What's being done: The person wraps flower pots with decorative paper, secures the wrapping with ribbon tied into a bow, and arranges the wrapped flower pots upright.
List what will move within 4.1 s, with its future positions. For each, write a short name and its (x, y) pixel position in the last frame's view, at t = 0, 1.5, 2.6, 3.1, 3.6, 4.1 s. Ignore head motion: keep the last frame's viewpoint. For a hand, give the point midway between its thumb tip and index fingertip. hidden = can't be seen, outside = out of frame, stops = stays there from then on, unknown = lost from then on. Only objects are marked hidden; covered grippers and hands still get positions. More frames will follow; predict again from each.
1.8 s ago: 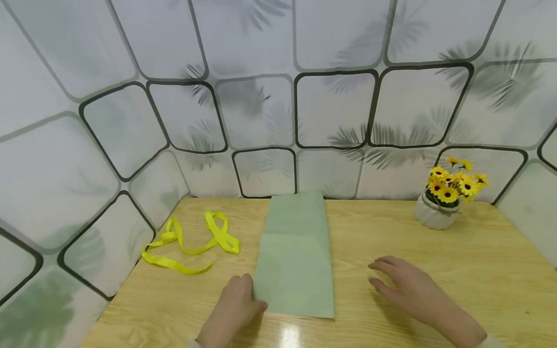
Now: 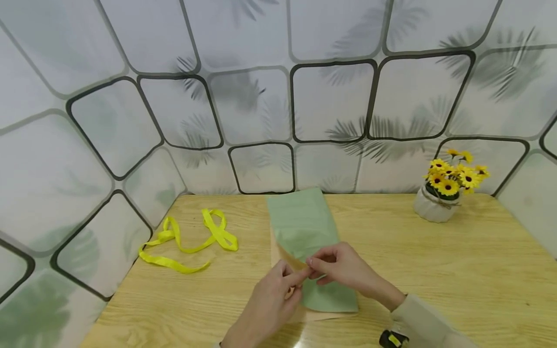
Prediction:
green and peach wrapping paper: (308, 246) (319, 252) (337, 253) stops
left hand: (306, 277) (266, 300) (272, 295) (276, 298) (277, 292) (280, 290)
right hand: (306, 264) (358, 234) (416, 276) (392, 283) (391, 284) (425, 227)

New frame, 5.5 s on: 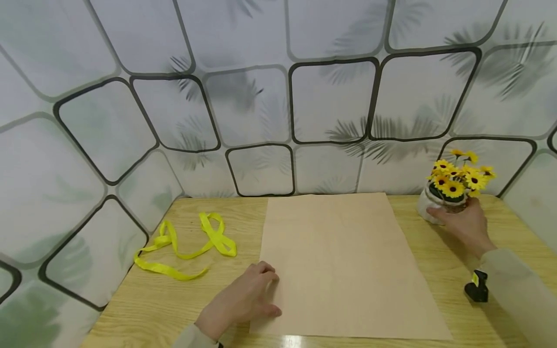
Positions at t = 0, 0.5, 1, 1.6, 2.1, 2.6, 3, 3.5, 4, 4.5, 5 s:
white pot of yellow flowers: (448, 193) (446, 196) (444, 200) (428, 199) (397, 203) (368, 210) (343, 215) (321, 218) (318, 221) stops
left hand: (280, 296) (280, 296) (280, 295) (280, 296) (280, 297) (280, 297) (280, 297) (280, 297) (280, 297) (281, 287) (298, 242)
right hand: (444, 199) (443, 200) (444, 204) (425, 204) (397, 209) (368, 215) (345, 222) (322, 226) (319, 228) (319, 229) (325, 231)

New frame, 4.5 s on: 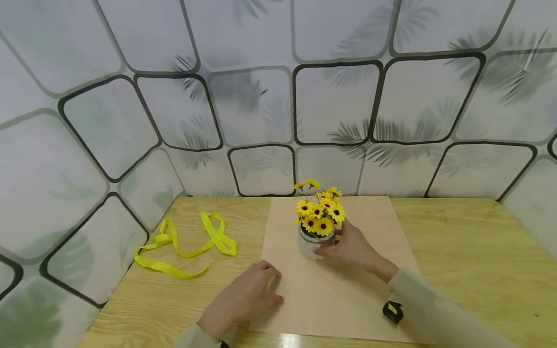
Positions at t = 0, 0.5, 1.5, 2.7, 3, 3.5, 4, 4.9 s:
white pot of yellow flowers: (318, 224) (318, 226) (309, 224) (294, 221) (289, 220) (285, 222) (282, 231) (281, 234)
left hand: (281, 288) (298, 243) (311, 238) (298, 234) (298, 232) (300, 233) (299, 238) (300, 263)
right hand: (320, 231) (325, 232) (326, 231) (318, 226) (314, 223) (309, 219) (304, 221) (301, 228)

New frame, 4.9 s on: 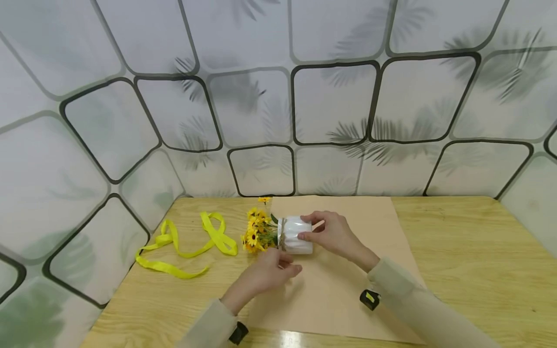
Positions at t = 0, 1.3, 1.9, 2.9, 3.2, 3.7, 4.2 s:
green and peach wrapping paper: (338, 264) (338, 264) (351, 262) (353, 263) (354, 261) (356, 256) (350, 251)
white pot of yellow flowers: (280, 233) (284, 235) (295, 234) stops
left hand: (299, 262) (293, 233) (304, 234) stops
right hand: (300, 227) (395, 253) (411, 253) (422, 242) (425, 234) (418, 212) (380, 193)

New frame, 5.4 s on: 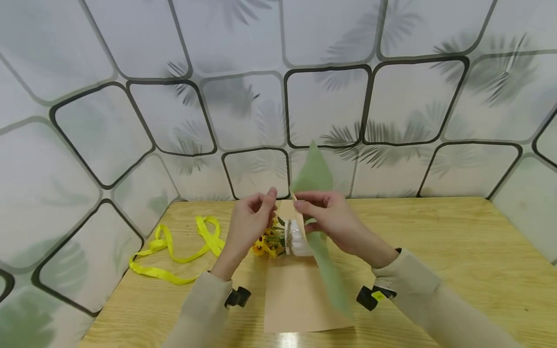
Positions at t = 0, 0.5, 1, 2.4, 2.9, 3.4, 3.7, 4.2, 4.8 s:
green and peach wrapping paper: (319, 257) (310, 259) (298, 254) (295, 257) (294, 258) (292, 258) (292, 257) (293, 257) (293, 252)
white pot of yellow flowers: (284, 239) (284, 239) (284, 239) (284, 239) (284, 239) (284, 239) (257, 217) (250, 222) (254, 219)
left hand: (276, 203) (279, 256) (258, 258) (267, 302) (266, 300) (261, 296) (246, 253) (310, 253) (310, 253)
right hand: (294, 200) (280, 207) (313, 196) (319, 191) (320, 201) (311, 224) stops

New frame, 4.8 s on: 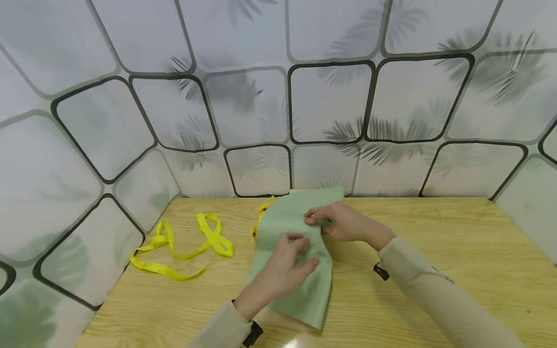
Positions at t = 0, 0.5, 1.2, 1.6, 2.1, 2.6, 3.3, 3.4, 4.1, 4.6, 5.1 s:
green and peach wrapping paper: (296, 247) (306, 228) (313, 225) (309, 225) stops
white pot of yellow flowers: (263, 211) (301, 190) (328, 188) (324, 189) (323, 190) (319, 191) (324, 190) stops
left hand: (313, 249) (308, 243) (304, 232) (304, 231) (253, 230) (243, 247) (246, 236) (250, 237) (257, 223) (270, 232) (283, 239)
right hand: (314, 224) (313, 230) (316, 236) (315, 234) (310, 230) (305, 232) (301, 230) (297, 230) (290, 235) (292, 228) (303, 227)

